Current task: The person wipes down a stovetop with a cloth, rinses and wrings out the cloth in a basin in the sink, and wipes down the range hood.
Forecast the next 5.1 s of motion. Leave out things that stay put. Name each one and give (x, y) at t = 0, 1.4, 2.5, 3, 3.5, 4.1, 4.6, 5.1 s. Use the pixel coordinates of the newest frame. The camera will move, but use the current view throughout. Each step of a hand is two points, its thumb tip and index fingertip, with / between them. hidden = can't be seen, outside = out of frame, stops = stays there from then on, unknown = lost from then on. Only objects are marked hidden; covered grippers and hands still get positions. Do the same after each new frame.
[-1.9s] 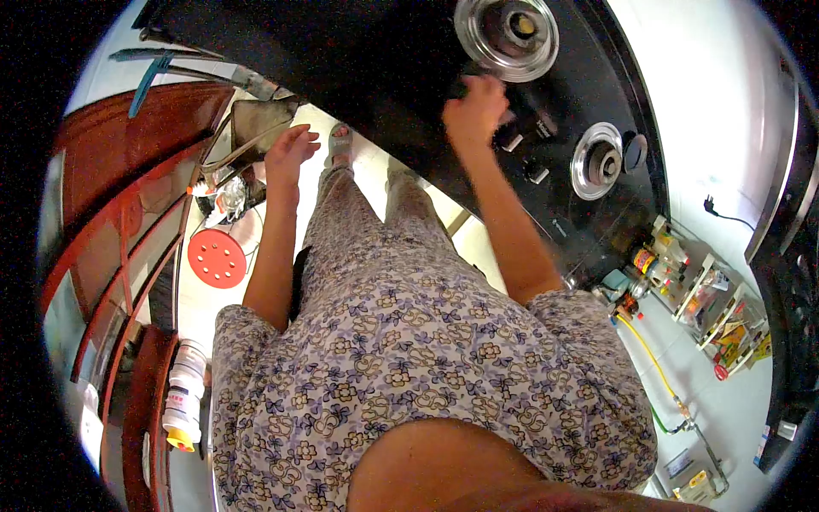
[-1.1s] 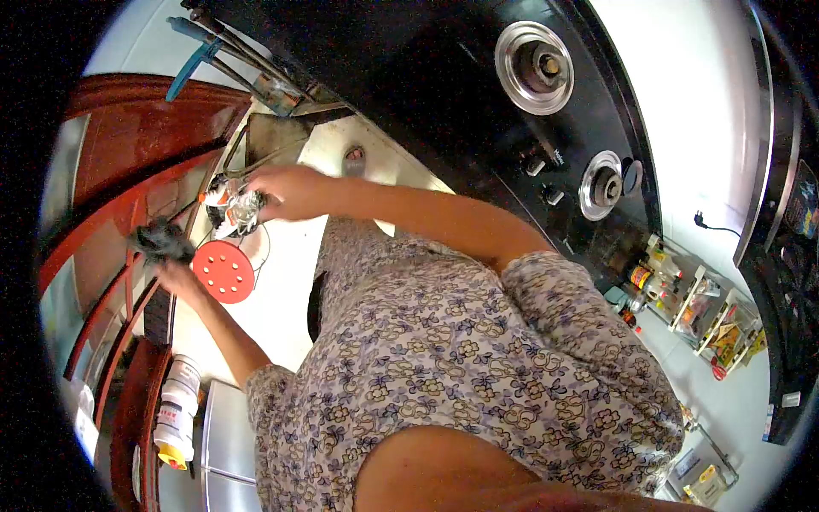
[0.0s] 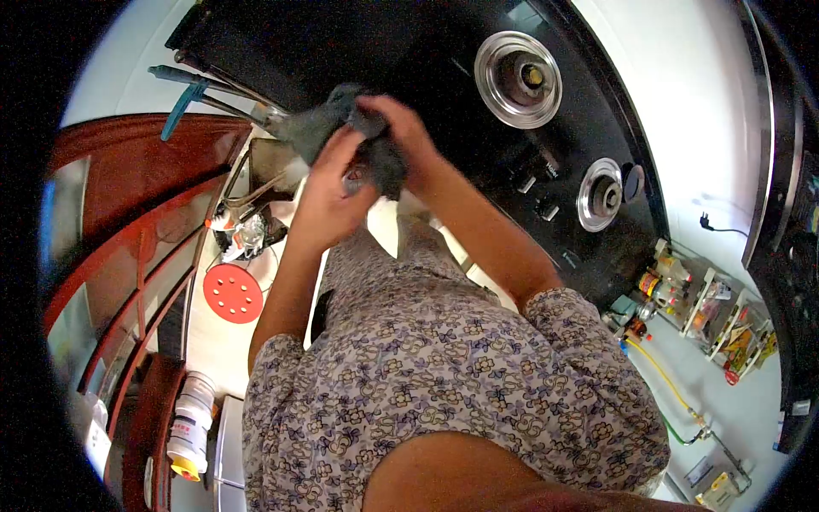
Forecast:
dark grey cloth: (343, 136) (443, 63) (387, 108) (389, 139) (249, 211) (268, 188) (185, 308) (178, 288)
left hand: (374, 182)/(370, 128) (308, 185)/(314, 174) (290, 185)/(296, 178) (298, 196)/(305, 189) (216, 254)/(240, 227) (242, 237)/(264, 214) (155, 326)/(151, 309) (141, 318)/(135, 314)
right hand: (364, 101)/(352, 106) (456, 75)/(447, 41) (398, 93)/(388, 84) (406, 166)/(387, 137) (260, 201)/(241, 183) (272, 192)/(263, 176) (261, 244)/(254, 235) (379, 207)/(372, 200)

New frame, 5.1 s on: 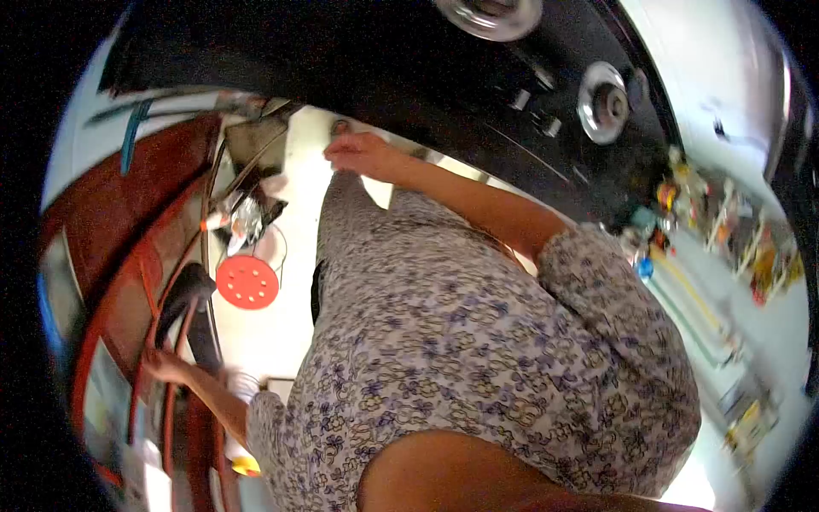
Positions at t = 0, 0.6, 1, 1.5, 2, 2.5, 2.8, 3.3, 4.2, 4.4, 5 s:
dark grey cloth: (184, 296) (148, 310) (368, 62) (572, 34) (552, 2) (557, 98) (605, 75) (603, 25) (586, 98) (532, 124) (587, 42)
left hand: (159, 337)/(153, 336) (106, 343)/(103, 334) (334, 170)/(344, 153) (363, 70)/(370, 62) (304, 87)/(308, 82) (301, 87)/(305, 83) (281, 94)/(273, 86) (264, 112)/(246, 93) (251, 109)/(230, 99) (260, 103)/(238, 93) (255, 103)/(233, 95)
right hand: (329, 161)/(325, 155) (293, 166)/(279, 151) (353, 62)/(344, 23) (592, 38)/(581, 25) (537, 16)/(559, 3) (570, 112)/(581, 97) (628, 64)/(639, 60) outside (574, 47)/(588, 40) (500, 74)/(522, 58) (572, 6)/outside

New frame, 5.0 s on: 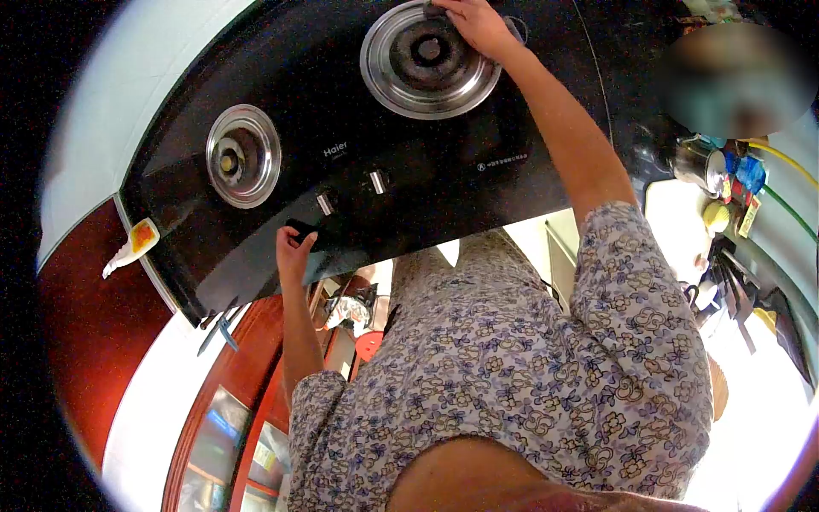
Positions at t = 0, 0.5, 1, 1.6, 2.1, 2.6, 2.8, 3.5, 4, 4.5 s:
dark grey cloth: (493, 27) (460, 153) (511, 122) (500, 99) (478, 133) (418, 124) (372, 101) (374, 115) (358, 146) (436, 151)
right hand: (450, 12)/(440, 2) (456, 123)/(449, 103) (483, 94)/(474, 68) (493, 96)/(479, 74) (441, 122)/(437, 103) (414, 132)/(400, 104) (388, 91)/(367, 72) (397, 122)/(375, 101) (369, 141)/(335, 138) (454, 147)/(419, 134)

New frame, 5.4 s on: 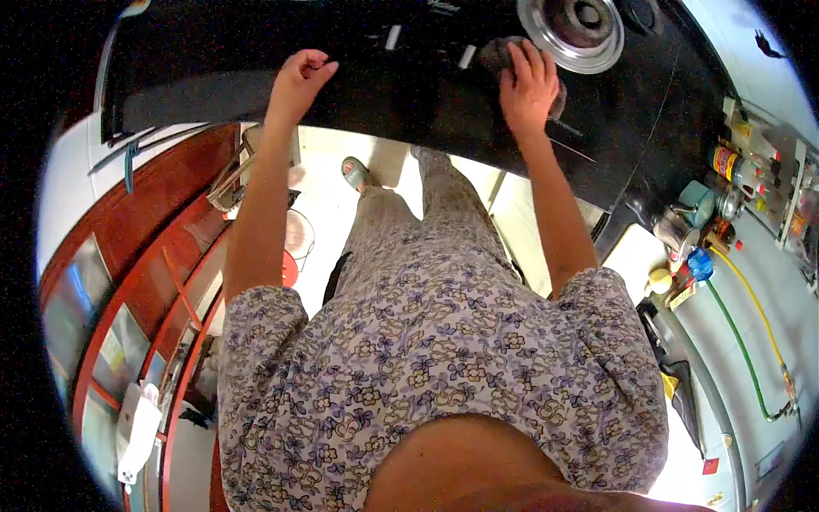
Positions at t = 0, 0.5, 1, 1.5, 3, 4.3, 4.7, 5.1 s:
dark grey cloth: (511, 68) (442, 100) (457, 130) (551, 136) (171, 264) (278, 414) (357, 457) (379, 470)
left hand: (333, 67)/(320, 61) (288, 239)/(290, 237) (281, 260)/(284, 256) (299, 268)/(301, 264) (339, 341)/(344, 337) (386, 402)/(385, 396) (368, 452)/(358, 443) (389, 475)/(379, 470)
right hand: (506, 72)/(513, 47) (449, 111)/(435, 87) (475, 145)/(465, 121) (545, 144)/(560, 138) (162, 262)/(158, 269) (263, 419)/(269, 415) (354, 458)/(355, 453) (371, 471)/(376, 465)

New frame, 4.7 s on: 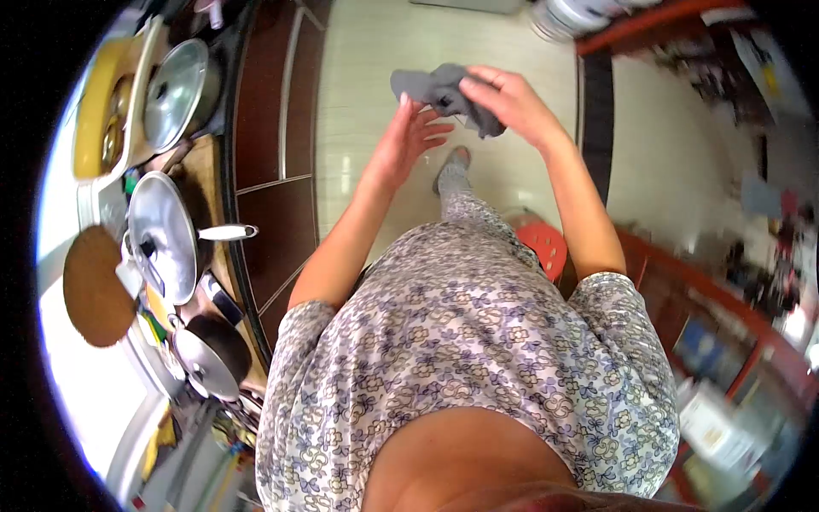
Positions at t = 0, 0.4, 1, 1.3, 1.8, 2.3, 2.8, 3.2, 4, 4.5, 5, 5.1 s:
dark grey cloth: (448, 97) outside hidden hidden outside outside outside outside outside outside outside outside
left hand: (404, 98)/(440, 101) outside unknown
right hand: (463, 89)/(457, 80) outside unknown

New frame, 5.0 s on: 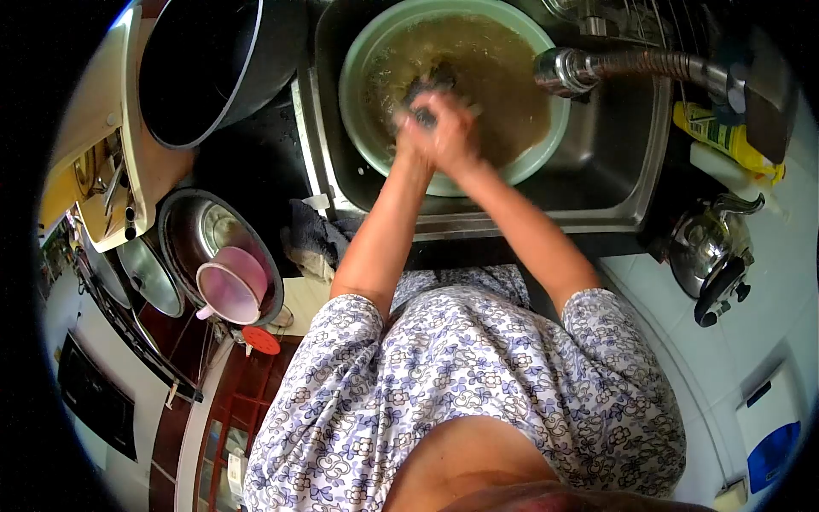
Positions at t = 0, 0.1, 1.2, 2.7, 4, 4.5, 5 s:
dark grey cloth: (427, 97) (426, 94) (418, 118) (455, 88) (425, 106) (428, 92) (420, 120)
left hand: (413, 97)/(428, 88) (425, 89)/(441, 87) (427, 89)/(437, 78) (426, 82)/(444, 80) (426, 93)/(439, 88) (402, 92)/(393, 81) (421, 88)/(435, 80)
right hand: (403, 118)/(415, 104) (415, 93)/(431, 88) (403, 154)/(410, 135) (438, 85)/(448, 80) (432, 81)/(444, 93) (466, 126)/(454, 93) (401, 160)/(402, 133)

